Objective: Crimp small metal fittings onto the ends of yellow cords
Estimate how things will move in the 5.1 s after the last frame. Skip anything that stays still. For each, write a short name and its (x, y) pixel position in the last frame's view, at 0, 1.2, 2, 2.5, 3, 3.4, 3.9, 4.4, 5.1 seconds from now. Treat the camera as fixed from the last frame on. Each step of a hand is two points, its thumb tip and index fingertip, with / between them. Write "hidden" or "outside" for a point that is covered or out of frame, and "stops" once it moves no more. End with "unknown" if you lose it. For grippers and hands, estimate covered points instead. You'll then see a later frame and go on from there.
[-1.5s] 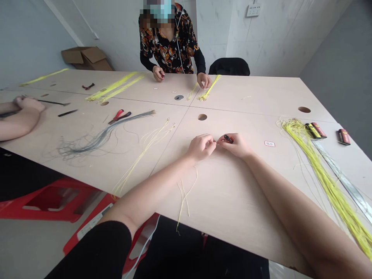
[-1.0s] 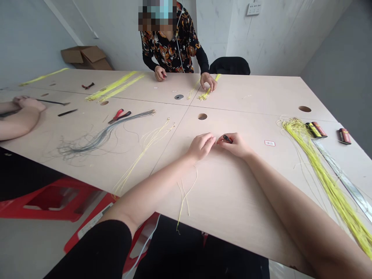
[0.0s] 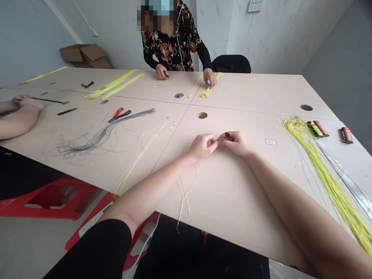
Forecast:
black and orange lighter: (229, 136) (228, 138) (228, 137) (230, 136) (228, 137) (229, 136) (247, 125) (238, 128) (231, 130)
left hand: (217, 142)/(214, 146) (216, 142)/(214, 148) (216, 142)/(213, 147) (216, 141)/(212, 146) (216, 142)/(213, 147) (216, 142)/(213, 147) (216, 141)/(212, 146) (217, 138)/(213, 143) (220, 129)/(217, 135)
right hand: (220, 141)/(219, 143) (222, 141)/(219, 144) (222, 141)/(219, 143) (220, 140)/(219, 143) (222, 141)/(220, 143) (222, 141)/(221, 142) (234, 128)/(235, 128) (232, 130)/(235, 130) (224, 134)/(225, 137)

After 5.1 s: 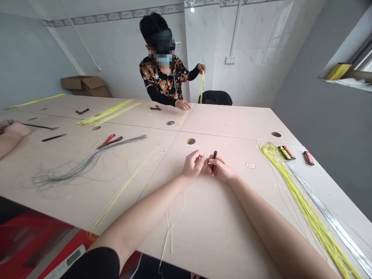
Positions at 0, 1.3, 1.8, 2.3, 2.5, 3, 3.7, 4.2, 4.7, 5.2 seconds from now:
black and orange lighter: (214, 157) (213, 161) (213, 161) (213, 161) (212, 161) (212, 160) (213, 159) (213, 159) (214, 160) (224, 156)
right hand: (208, 161)/(210, 164) (210, 161)/(216, 170) (210, 162)/(216, 170) (211, 161)/(216, 168) (211, 162)/(215, 168) (209, 160)/(214, 167) (210, 160)/(214, 166) (210, 160)/(214, 166) (210, 157)/(214, 166) (211, 154)/(211, 155)

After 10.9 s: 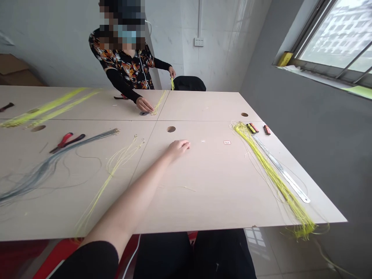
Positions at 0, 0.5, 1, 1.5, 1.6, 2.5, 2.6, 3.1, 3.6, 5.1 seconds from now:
black and orange lighter: hidden (298, 128) (242, 125) (214, 127) (212, 132) (211, 134) (209, 133) (209, 133) (209, 133) (198, 144)
thin yellow cord: hidden (293, 145) (247, 141) hidden hidden hidden hidden hidden hidden hidden
left hand: (189, 144)/(187, 150) (189, 143)/(187, 150) (188, 142)/(187, 150) (188, 142)/(187, 149) (188, 142)/(187, 149) (139, 135)/(142, 139) (133, 136)/(135, 138) (140, 143)/(141, 142) (140, 141)/(142, 141) (186, 145)/(186, 146)

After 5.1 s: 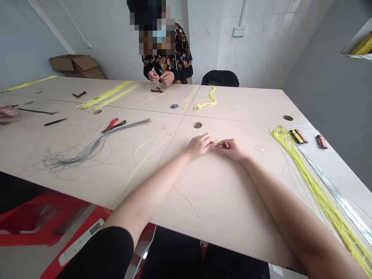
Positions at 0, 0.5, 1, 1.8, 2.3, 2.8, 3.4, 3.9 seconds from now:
left hand: (213, 144)/(212, 145) (215, 146)/(214, 147) (217, 152)/(218, 145) (218, 148)/(213, 149) (217, 147)/(214, 150) stops

